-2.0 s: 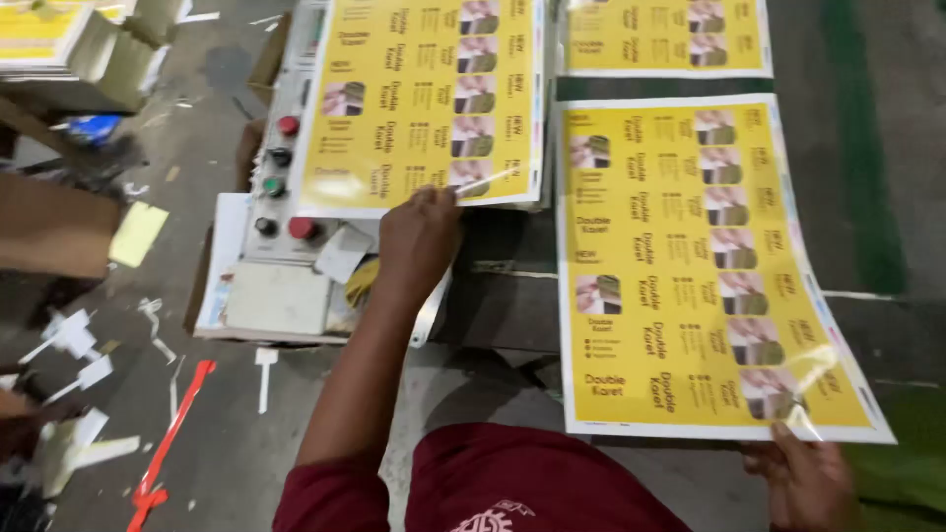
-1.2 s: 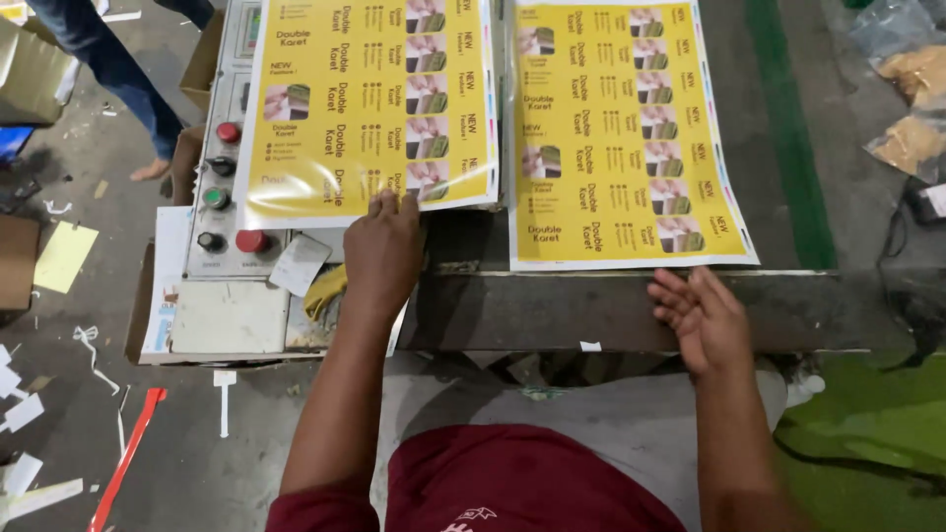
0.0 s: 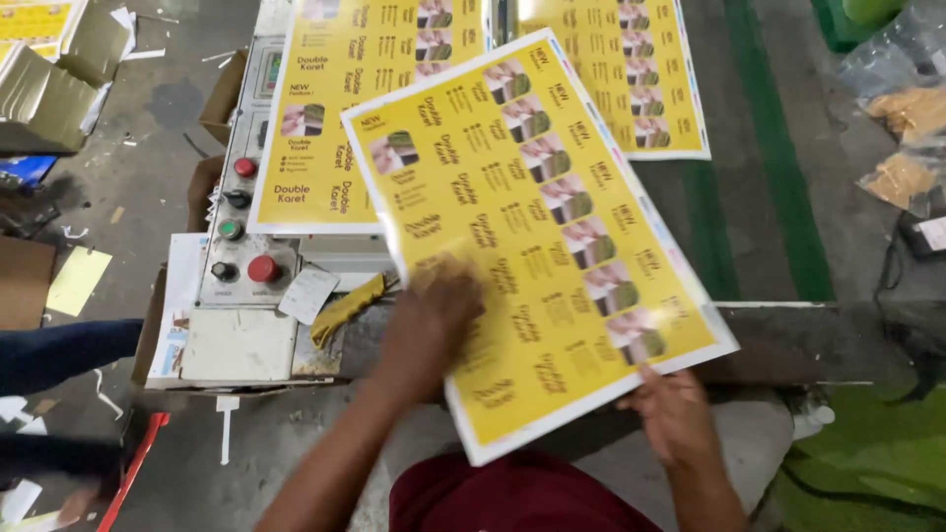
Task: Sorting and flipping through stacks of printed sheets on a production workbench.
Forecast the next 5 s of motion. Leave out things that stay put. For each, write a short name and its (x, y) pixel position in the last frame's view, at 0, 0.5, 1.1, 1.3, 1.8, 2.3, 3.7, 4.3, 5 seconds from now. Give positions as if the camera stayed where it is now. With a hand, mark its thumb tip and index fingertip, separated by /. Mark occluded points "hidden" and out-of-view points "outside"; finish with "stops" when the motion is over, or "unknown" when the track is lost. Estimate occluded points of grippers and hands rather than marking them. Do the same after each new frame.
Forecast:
yellow printed sheet: (532, 244) (642, 245) (656, 203) (632, 174) (639, 58) (639, 58) (639, 58) hidden hidden
yellow printed sheet: (355, 81) (387, 99) (387, 100) (383, 103) (390, 110) (561, 191) (636, 160) (627, 83) (627, 83)
yellow printed sheet: hidden hidden hidden hidden (269, 162) (269, 162) (392, 141) (490, 210) (639, 267)
left hand: (469, 315)/(475, 293) (400, 231)/(394, 211) (394, 221)/(392, 217) (393, 222)/(390, 215) (411, 221)/(411, 210) (544, 314)/(536, 270) (401, 261)/(406, 249) (563, 354)/(560, 325) (415, 243)/(399, 208)
right hand: (647, 371)/(642, 356) (741, 394)/(735, 381) (718, 321)/(719, 308) (681, 273)/(681, 264) (636, 281)/(640, 258) (639, 314)/(642, 304) (676, 282)/(678, 266) (589, 316)/(587, 305) (721, 393)/(715, 381)

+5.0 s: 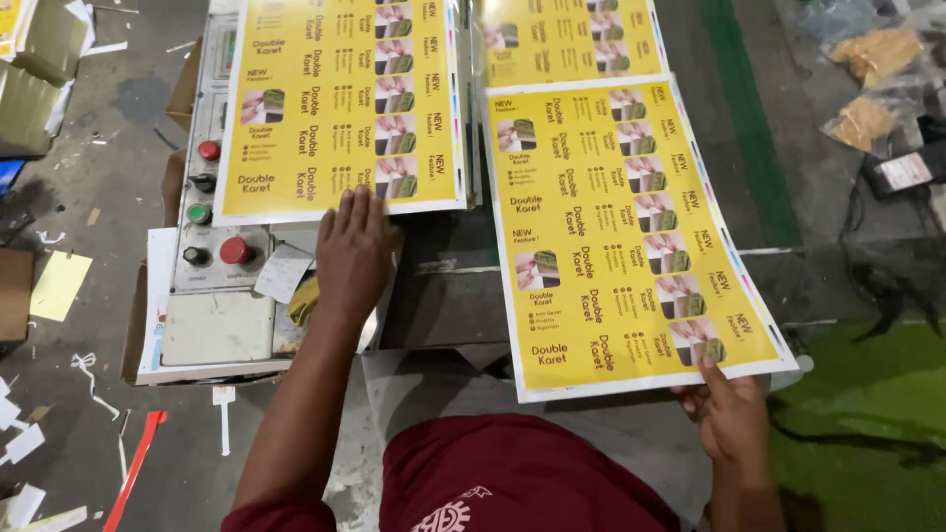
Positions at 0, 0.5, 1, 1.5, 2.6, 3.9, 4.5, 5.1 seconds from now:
yellow printed sheet: (621, 239) (610, 219) (595, 158) (630, 103) (630, 103) (630, 103) hidden hidden
yellow printed sheet: (347, 96) (354, 132) (356, 138) (469, 198) (614, 230) (572, 126) (612, 28) (612, 28)
yellow printed sheet: hidden hidden (321, 100) (321, 100) (321, 100) (340, 98) (421, 126) (512, 173)
left hand: (394, 231)/(374, 197) (377, 231)/(374, 242) (394, 258)/(395, 248) (551, 339)/(544, 322) (198, 256)/(179, 254) (386, 237)/(381, 215) (457, 258)/(459, 248) (408, 239)/(406, 213)
right hand: (709, 358)/(703, 347) (685, 350)/(679, 343) (683, 293)/(687, 277) (555, 337)/(548, 319) (722, 376)/(718, 366) (638, 261)/(643, 246) (517, 295)/(510, 274) (607, 299)/(604, 293)

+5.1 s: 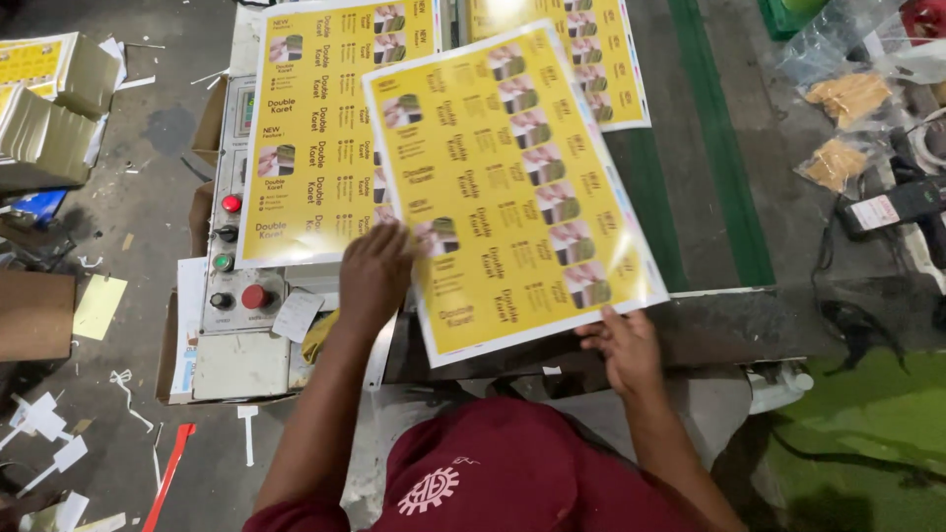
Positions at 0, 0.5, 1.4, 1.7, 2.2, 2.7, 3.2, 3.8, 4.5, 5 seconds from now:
yellow printed sheet: (506, 192) (589, 215) (585, 103) (585, 103) (585, 103) (585, 103) (585, 103) hidden hidden hidden
yellow printed sheet: (318, 130) (368, 131) (421, 159) (454, 204) (547, 231) (597, 228) (579, 169) (571, 57) stops
yellow printed sheet: hidden hidden (345, 100) (345, 100) (345, 100) (380, 125) (394, 139) (451, 198) (568, 223) (597, 223)
yellow printed sheet: hidden hidden hidden hidden hidden hidden hidden (298, 101) (298, 101) (360, 128)
left hand: (414, 252)/(412, 228) (405, 263)/(400, 237) (461, 288)/(465, 275) (548, 328)/(540, 304) (416, 260)/(406, 227) (390, 226)/(388, 222) (396, 241)/(394, 240) (533, 324)/(528, 322) (416, 263)/(392, 232) (378, 207)/(374, 210)
right hand: (608, 311)/(606, 305) (669, 340)/(667, 335) (576, 304)/(574, 285) (548, 309)/(539, 303) (668, 330)/(662, 325) (699, 351)/(696, 345) (646, 270)/(647, 263) (545, 344)/(537, 321) (686, 343)/(681, 335) (688, 355)/(684, 349)

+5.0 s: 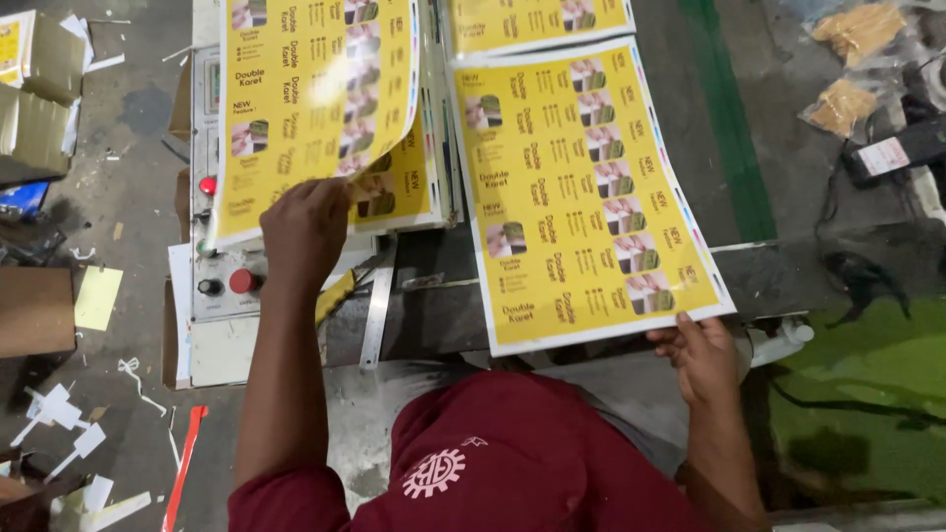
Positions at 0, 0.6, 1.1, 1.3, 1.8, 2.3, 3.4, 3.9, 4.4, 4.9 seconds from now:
yellow printed sheet: (579, 192) (560, 111) (576, 40) (576, 40) (576, 40) (576, 40) hidden hidden hidden hidden
yellow printed sheet: (318, 103) (332, 138) (412, 168) (432, 172) (546, 180) (584, 182) (586, 47) (586, 47) (586, 47) hidden
yellow printed sheet: hidden (248, 99) (248, 99) (248, 99) (248, 99) (322, 106) (426, 169) (521, 179) (586, 190) (563, 137)
yellow printed sheet: hidden hidden hidden hidden hidden hidden (267, 104) (267, 104) (322, 103) (334, 121)
left hand: (350, 188)/(347, 192) (384, 232)/(387, 230) (517, 280)/(515, 277) (547, 295)/(532, 285) (390, 224)/(378, 187) (359, 199)/(359, 198) (546, 299)/(541, 287) (407, 218)/(395, 188) (373, 190)/(380, 192) (389, 212)/(386, 214)
right hand: (683, 316)/(679, 310) (642, 208)/(645, 197) (542, 293)/(536, 267) (558, 275)/(547, 271) (680, 293)/(675, 284) (687, 307)/(683, 298) (551, 283)/(545, 296) (663, 288)/(658, 283) (695, 309)/(688, 306) (652, 250)/(652, 239)

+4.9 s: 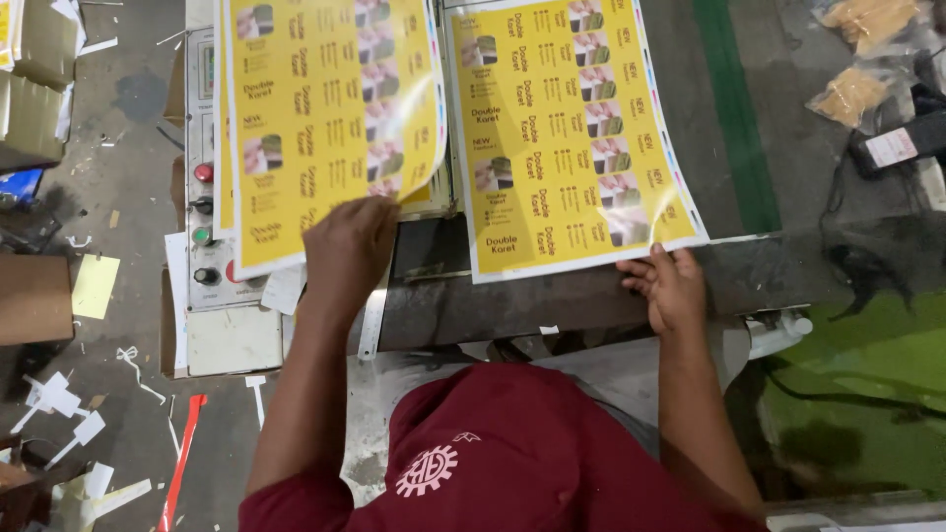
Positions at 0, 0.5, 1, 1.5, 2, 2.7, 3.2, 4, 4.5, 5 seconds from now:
yellow printed sheet: (569, 133) (601, 61) (601, 61) (601, 61) (601, 61) hidden hidden hidden hidden hidden
yellow printed sheet: (337, 118) (419, 171) (522, 174) (600, 196) (585, 168) (594, 62) (594, 62) (594, 62) (594, 62) hidden
yellow printed sheet: hidden (272, 102) (272, 102) (336, 93) (340, 105) (401, 152) (476, 179) (590, 196) (562, 146) (577, 70)
yellow printed sheet: hidden hidden hidden hidden hidden (258, 98) (258, 98) (312, 99) (329, 130) (407, 177)
left hand: (393, 208)/(391, 210) (538, 292)/(527, 289) (424, 212)/(426, 201) (383, 201)/(387, 191) (380, 199)/(379, 202) (484, 273)/(486, 267) (483, 259)/(484, 250) (355, 174)/(358, 179) (400, 229)/(399, 229) (527, 295)/(524, 293)
right hand: (658, 248)/(658, 237) (554, 297)/(539, 302) (658, 291)/(650, 282) (708, 323)/(701, 324) (676, 299)/(671, 292) (585, 287)/(580, 268) (608, 291)/(598, 282) (702, 325)/(695, 320) (656, 272)/(658, 260) (550, 308)/(543, 292)

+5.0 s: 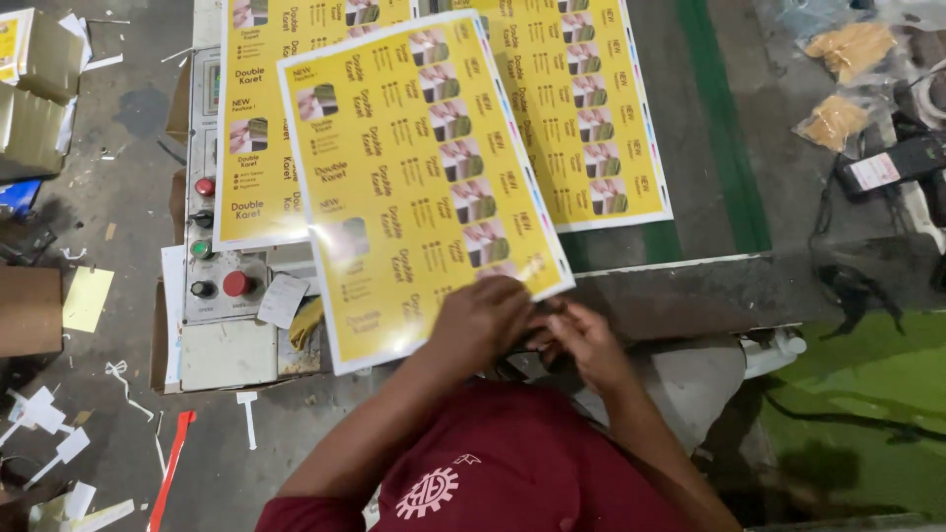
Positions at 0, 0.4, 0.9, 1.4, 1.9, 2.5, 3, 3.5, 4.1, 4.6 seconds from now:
yellow printed sheet: (417, 189) (466, 201) (579, 222) (594, 211) (570, 154) (585, 69) (585, 69) (585, 69) (585, 69) hidden
yellow printed sheet: (259, 118) (259, 118) (259, 118) (332, 112) (343, 144) (403, 179) (481, 197) (591, 206) (571, 157) (577, 104)
yellow printed sheet: hidden hidden hidden hidden hidden (273, 106) (273, 106) (328, 112) (331, 123) (391, 177)
left hand: (529, 305)/(526, 304) (484, 275)/(483, 270) (398, 240)/(395, 209) (359, 183)/(361, 183) (389, 232)/(388, 235) (502, 298)/(502, 291) (453, 260)/(455, 255) (390, 234)/(388, 217) (370, 212)/(368, 213) (496, 294)/(497, 292)
right hand: (551, 319)/(544, 303) (602, 306)/(597, 298) (704, 333)/(701, 328) (707, 341)/(705, 336) (658, 263)/(658, 255) (551, 318)/(542, 297) (615, 307)/(608, 297) (712, 329)/(708, 319) (667, 274)/(665, 264) (593, 302)/(589, 283)

